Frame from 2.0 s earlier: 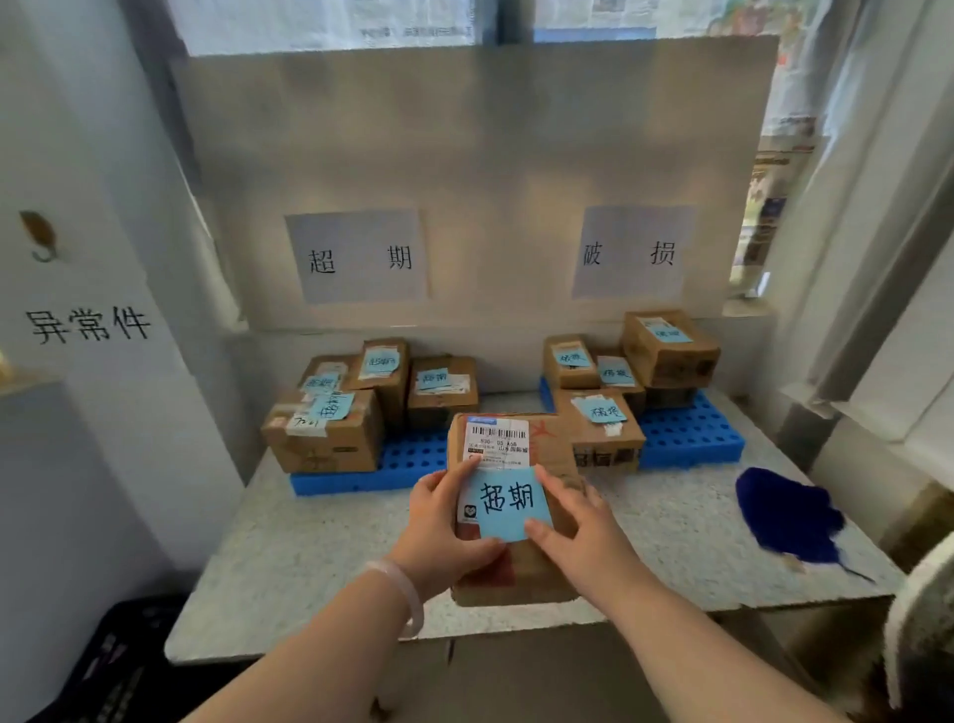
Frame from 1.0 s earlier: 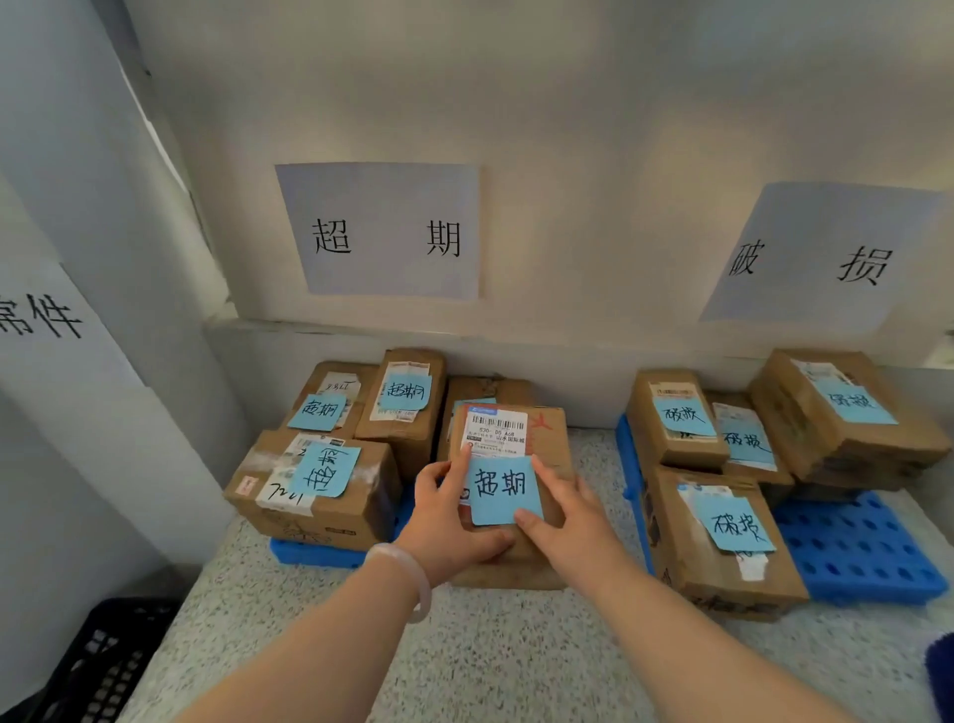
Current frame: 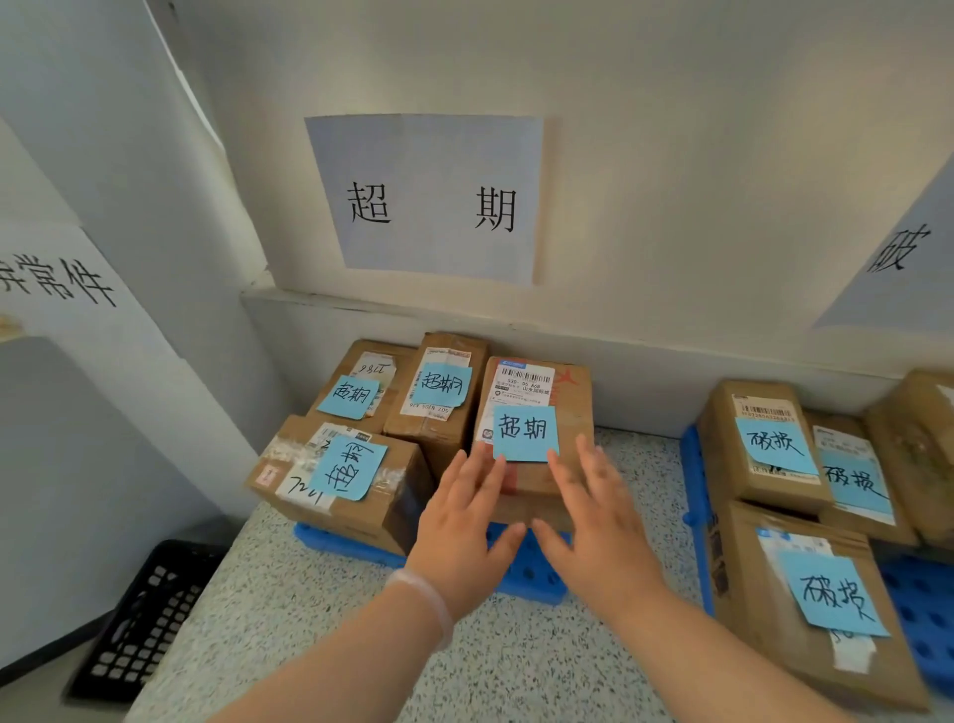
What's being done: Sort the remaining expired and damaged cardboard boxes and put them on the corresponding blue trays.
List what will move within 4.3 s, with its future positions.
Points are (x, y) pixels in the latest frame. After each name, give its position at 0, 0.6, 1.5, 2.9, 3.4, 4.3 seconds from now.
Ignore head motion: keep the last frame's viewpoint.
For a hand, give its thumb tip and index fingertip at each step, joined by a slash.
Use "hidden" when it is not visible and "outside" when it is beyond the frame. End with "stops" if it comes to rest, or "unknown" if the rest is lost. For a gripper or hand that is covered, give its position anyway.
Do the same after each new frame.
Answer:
cardboard box with red markings and blue 超期 note: (534, 435) (527, 398) stops
left hand: (529, 521)/(501, 447) (522, 465)/(505, 410) (609, 662)/(607, 533) unknown
right hand: (531, 516)/(553, 441) (512, 497)/(537, 408) (576, 697)/(647, 575) unknown

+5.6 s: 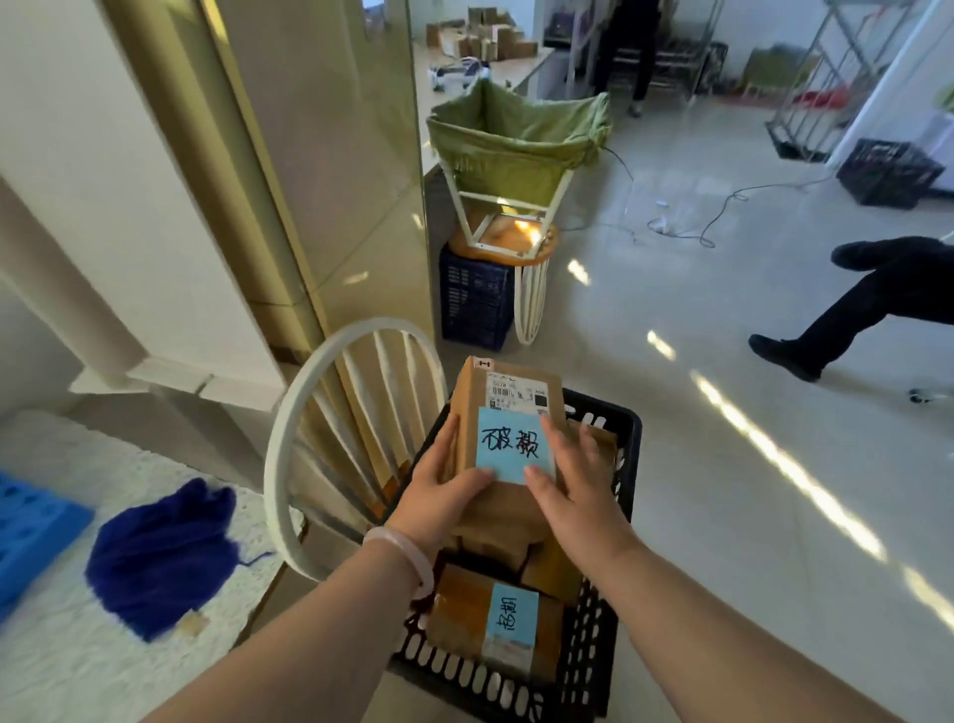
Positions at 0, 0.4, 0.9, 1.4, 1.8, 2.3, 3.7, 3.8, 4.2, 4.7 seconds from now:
cardboard box with white label and blue 破损 note: (507, 447) (422, 490) outside outside outside outside outside stops
left hand: (502, 468)/(464, 411) (415, 528)/(359, 452) outside outside outside outside outside outside (398, 616)/(371, 504) (494, 599)/(477, 510)
right hand: (519, 462)/(534, 409) (437, 513)/(441, 427) outside outside outside outside outside outside/(7, 651) (388, 626)/(412, 504) (506, 600)/(530, 510)

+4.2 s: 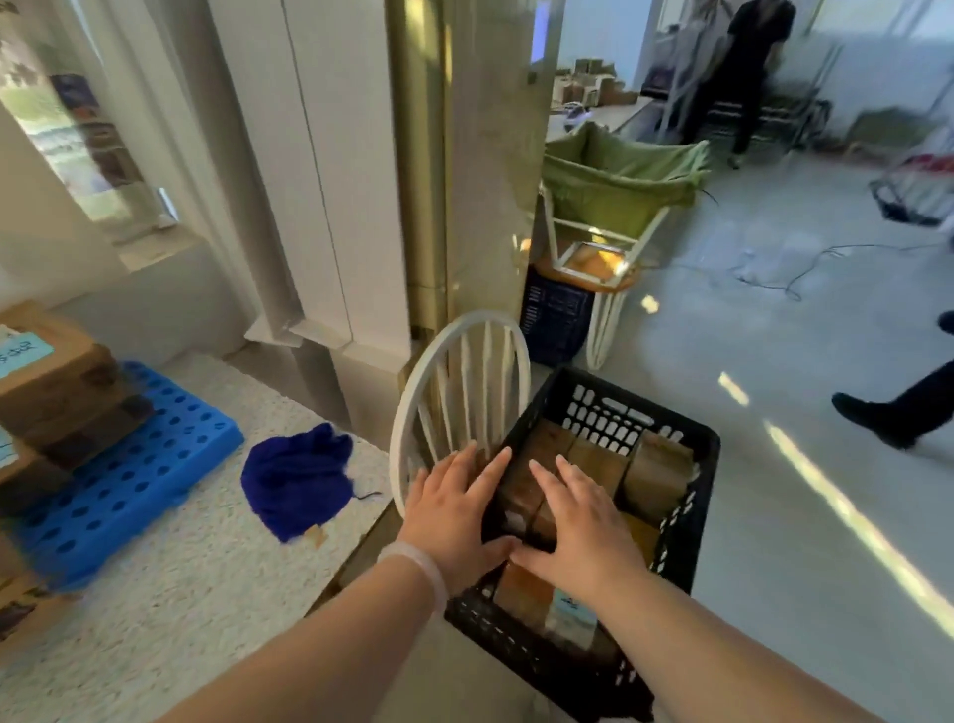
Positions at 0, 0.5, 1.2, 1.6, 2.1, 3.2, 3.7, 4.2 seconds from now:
cardboard box with orange tape and blue 超期 note: (555, 611) (555, 611) (563, 588) (562, 590) (592, 484) (562, 371) (315, 451) outside
left hand: (519, 532)/(507, 439) (582, 555)/(572, 479) (548, 594)/(537, 546) (546, 585)/(536, 536) (561, 469)/(571, 413) (573, 426)/(533, 350) (349, 490)/(287, 400) outside
right hand: (508, 541)/(534, 450) (593, 558)/(618, 489) (565, 603)/(606, 590) (579, 613)/(619, 602) (622, 502)/(645, 497) (576, 423)/(593, 356) (338, 486)/(347, 386) outside

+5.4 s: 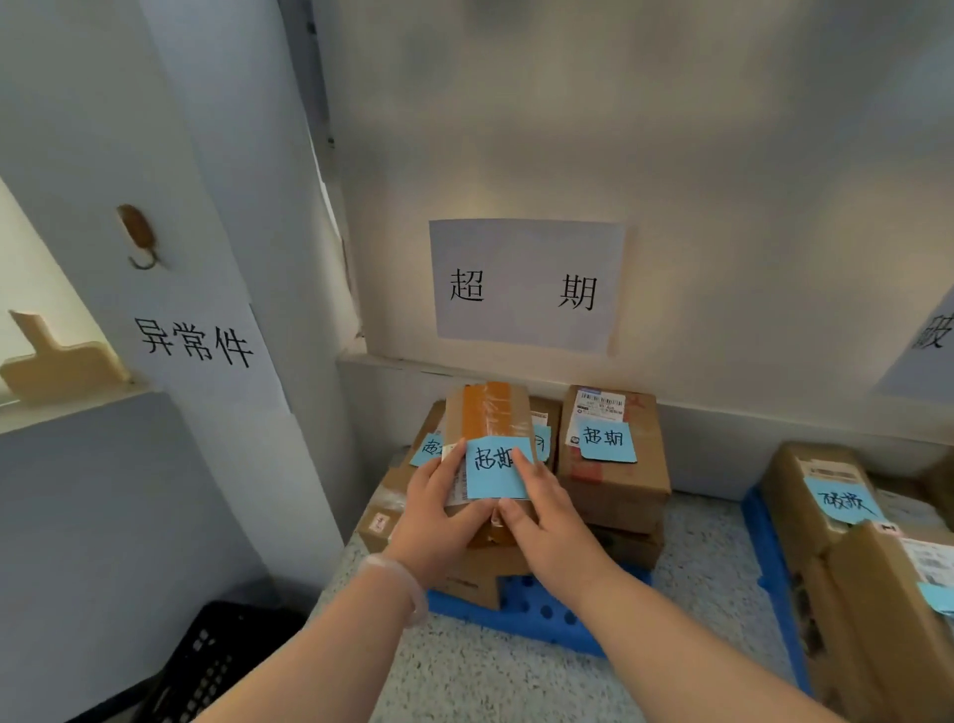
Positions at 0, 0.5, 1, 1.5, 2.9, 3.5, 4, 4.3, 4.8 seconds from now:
cardboard box with orange tape and blue 超期 note: (490, 465) (493, 413) (512, 402) (509, 399) (510, 431) hidden hidden hidden hidden
left hand: (493, 492)/(465, 436) (502, 430)/(487, 389) (519, 422)/(506, 381) (520, 426)/(505, 385) (698, 680)/(717, 561) unknown
right hand: (500, 493)/(511, 442) (506, 428)/(524, 396) (525, 422)/(543, 394) (521, 430)/(543, 403) (648, 702)/(715, 610) unknown

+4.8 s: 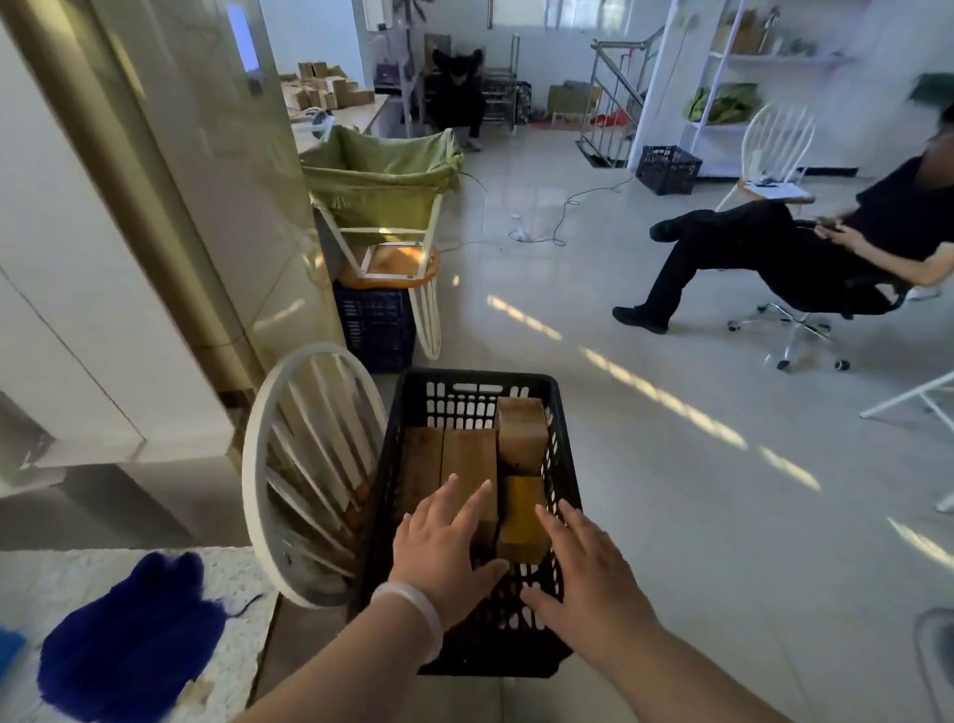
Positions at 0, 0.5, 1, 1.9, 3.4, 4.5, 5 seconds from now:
wide plain cardboard box with blue 超期 note: (470, 480) (470, 480) (470, 480) (477, 482) (502, 325) (490, 324) (474, 332)
left hand: (507, 554)/(488, 471) (529, 467)/(503, 409) (484, 481)/(463, 442) (473, 485)/(451, 460) (472, 325)/(436, 289) (522, 341)/(449, 300) (498, 332)/(420, 314)
right hand: (516, 578)/(540, 492) (539, 457)/(553, 403) (488, 478)/(502, 438) (482, 485)/(502, 468) (544, 318)/(547, 296) (528, 331)/(527, 299) (526, 338)/(531, 287)

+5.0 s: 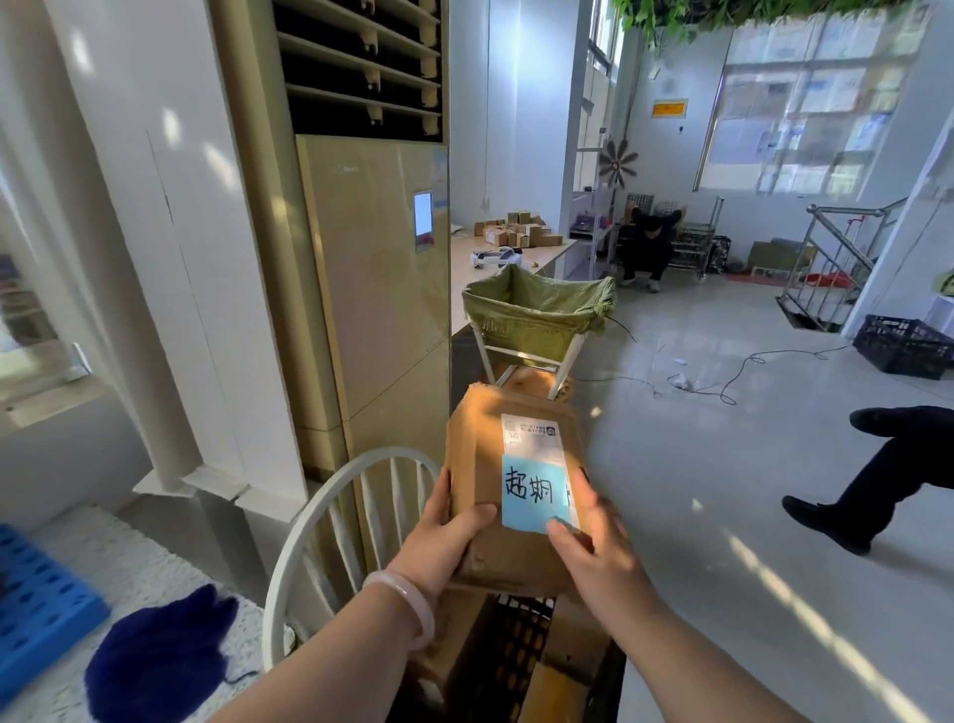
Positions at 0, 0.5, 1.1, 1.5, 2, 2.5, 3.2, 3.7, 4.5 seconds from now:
wide plain cardboard box with blue 超期 note: (516, 489) (433, 494) outside outside hidden hidden hidden hidden hidden
left hand: (503, 506)/(457, 458) (395, 510)/(380, 457) outside unknown
right hand: (548, 520)/(570, 465) (449, 526)/(462, 460) outside outside unknown

